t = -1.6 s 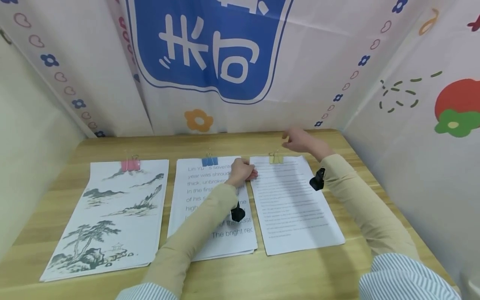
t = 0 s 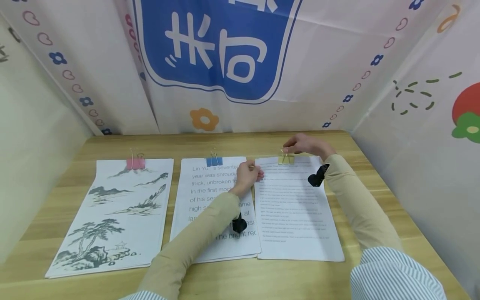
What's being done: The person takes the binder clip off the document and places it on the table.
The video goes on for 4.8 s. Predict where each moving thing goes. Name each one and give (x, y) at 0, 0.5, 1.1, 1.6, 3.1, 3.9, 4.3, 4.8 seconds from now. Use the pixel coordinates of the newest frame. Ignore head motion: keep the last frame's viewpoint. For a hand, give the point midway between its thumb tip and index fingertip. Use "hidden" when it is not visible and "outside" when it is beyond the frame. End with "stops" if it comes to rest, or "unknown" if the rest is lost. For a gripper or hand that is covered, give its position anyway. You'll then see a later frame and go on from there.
yellow binder clip: (286, 159) (287, 159) (300, 145) (331, 157) (337, 171) stops
left hand: (253, 167) (254, 167) (254, 167) (253, 167) (254, 166) (251, 168) (224, 148) (175, 167)
right hand: (277, 149) (279, 148) (295, 136) (324, 146) (329, 162) (330, 156) (324, 145) (295, 140)

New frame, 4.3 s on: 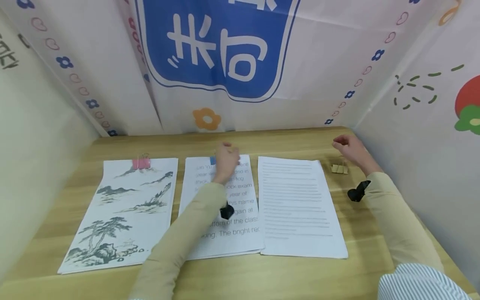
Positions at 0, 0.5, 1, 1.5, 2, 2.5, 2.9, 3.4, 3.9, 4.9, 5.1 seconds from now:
blue binder clip: (213, 160) (213, 160) (213, 160) (213, 160) (216, 158) (215, 159) (216, 158) (225, 146) (258, 145) (312, 148) (325, 151)
left hand: (227, 147) (179, 166) (182, 165) stops
right hand: (326, 141) (297, 138) (264, 139) (223, 144) (209, 149) (207, 150) (207, 147) (219, 136) (251, 135) (307, 137) (321, 139)

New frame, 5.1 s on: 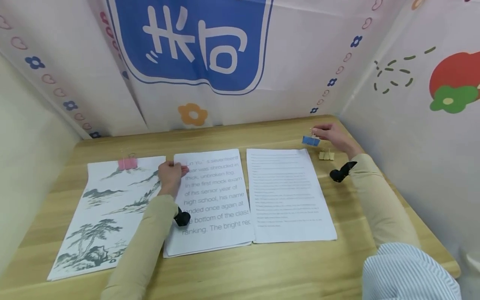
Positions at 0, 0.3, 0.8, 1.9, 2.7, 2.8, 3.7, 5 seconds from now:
blue binder clip: (311, 141) (326, 142) (346, 150) (342, 155) (340, 155) (341, 155) (333, 161) (333, 161)
left hand: (172, 163) (172, 162) (172, 162) (172, 162) (172, 162) (172, 162) (73, 184) (76, 179)
right hand: (306, 129) (322, 130) (341, 138) (333, 146) (331, 144) (333, 143) (303, 122) (188, 134)

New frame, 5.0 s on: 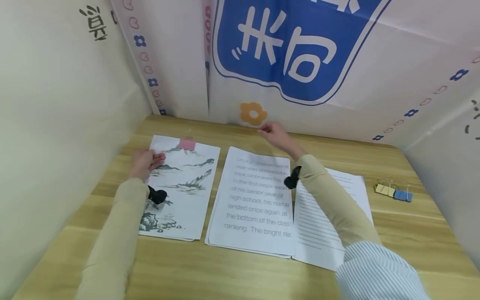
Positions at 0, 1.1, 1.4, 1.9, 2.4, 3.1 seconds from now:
pink binder clip: (187, 144) (186, 144) (186, 144) (186, 143) (192, 132) (239, 132)
right hand: (252, 132) (184, 130) (181, 131) (181, 131) (188, 120) (235, 119)

